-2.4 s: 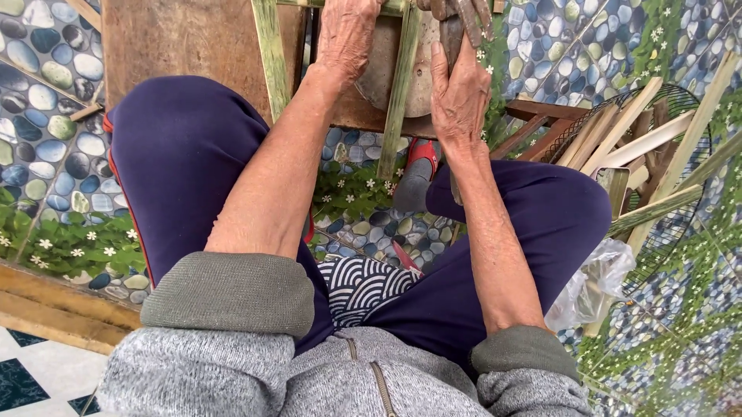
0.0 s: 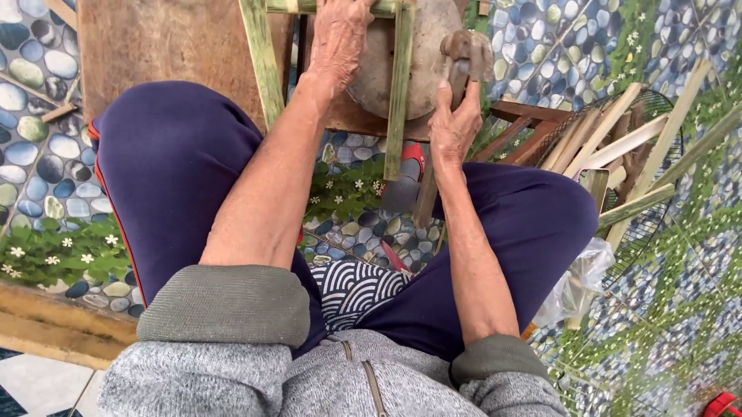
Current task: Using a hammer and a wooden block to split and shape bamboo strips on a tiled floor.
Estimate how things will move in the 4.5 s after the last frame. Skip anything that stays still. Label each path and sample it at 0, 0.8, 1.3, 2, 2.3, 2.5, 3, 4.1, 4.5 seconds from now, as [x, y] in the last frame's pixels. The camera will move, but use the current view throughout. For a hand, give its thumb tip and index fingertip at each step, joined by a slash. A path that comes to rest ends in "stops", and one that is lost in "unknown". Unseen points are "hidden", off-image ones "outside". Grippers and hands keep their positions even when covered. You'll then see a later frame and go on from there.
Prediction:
claw hammer with wooden handle: [448, 116] [425, 131] [431, 124] [414, 186] [438, 137] [460, 108] [471, 91] [566, 171] [566, 171]
L-shaped green bamboo frame: [264, 35] [274, 29] [275, 27] [276, 29] [280, 39] [281, 37] [286, 30] stops
left hand: [361, 14]/[374, 9] [360, 19]/[379, 8] [357, 25]/[379, 11] [383, 34]/[381, 18] [423, 72]/[392, 15] [421, 64]/[397, 14] [419, 51]/[397, 10] [422, 51]/[403, 11] [428, 49]/[406, 7]
right hand: [446, 80]/[471, 59] [408, 101]/[454, 92] [417, 88]/[457, 73] [413, 146]/[425, 153] [432, 97]/[440, 112] [456, 58]/[492, 48] [480, 18]/[485, 24] [658, 126]/[651, 131] [430, 24]/outside

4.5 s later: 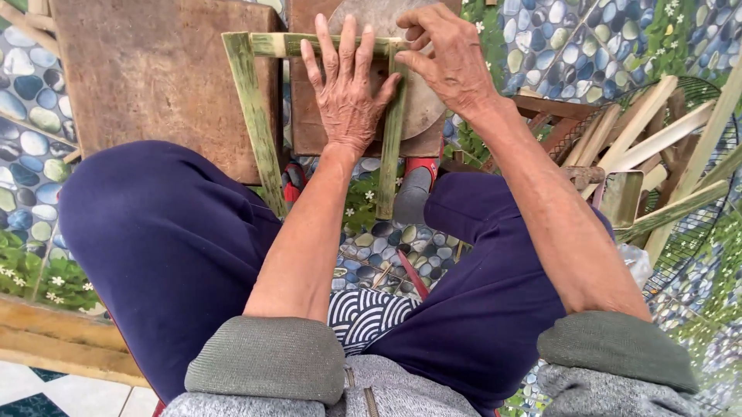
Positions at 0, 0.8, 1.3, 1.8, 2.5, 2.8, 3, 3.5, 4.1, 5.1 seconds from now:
L-shaped green bamboo frame: [250, 72] [250, 81] [248, 88] [246, 77] [253, 74] [252, 73] [251, 77] [306, 124] [362, 150] [349, 188]
split green bamboo strip: [392, 130] [392, 130] [392, 130] [392, 130] [409, 130] [416, 143] [427, 145] [547, 116] [552, 100] [560, 93]
left hand: [403, 69]/[373, 29] [401, 63]/[368, 26] [395, 64]/[367, 26] [397, 64]/[366, 26] [338, 58]/[365, 34] [333, 57]/[367, 33] [332, 59]/[351, 35] [407, 76]/[391, 56] [458, 92]/[454, 79] [478, 111]/[458, 123]
right hand: [395, 50]/[399, 22] [393, 47]/[394, 36] [389, 42]/[393, 45] [384, 129]/[424, 98] [406, 144]/[425, 106] [411, 132]/[424, 103] [421, 131]/[436, 106] [531, 87]/[519, 75] [517, 84]/[512, 74] [521, 88]/[516, 48]

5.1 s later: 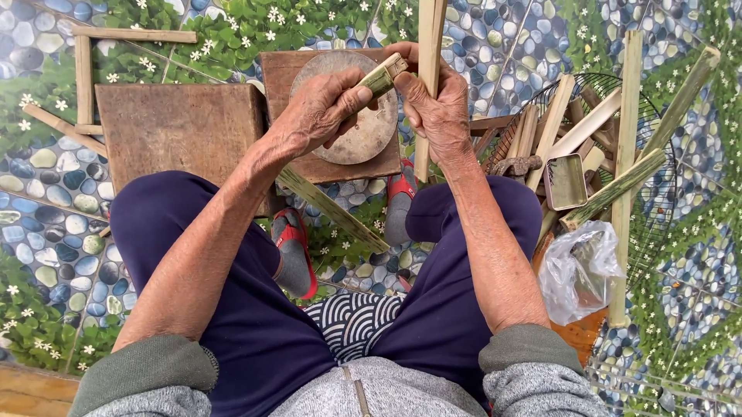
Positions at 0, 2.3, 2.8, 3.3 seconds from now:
L-shaped green bamboo frame: [304, 162] [250, 131] [257, 133] [265, 135]
split green bamboo strip: [428, 75] [571, 230] [566, 248] [549, 258]
left hand: [371, 91]/[370, 109] [234, 36]/[231, 57] unknown
right hand: [398, 75]/[391, 55] [575, 214]/[582, 208] [572, 242]/[597, 239] [568, 234]/[581, 228]

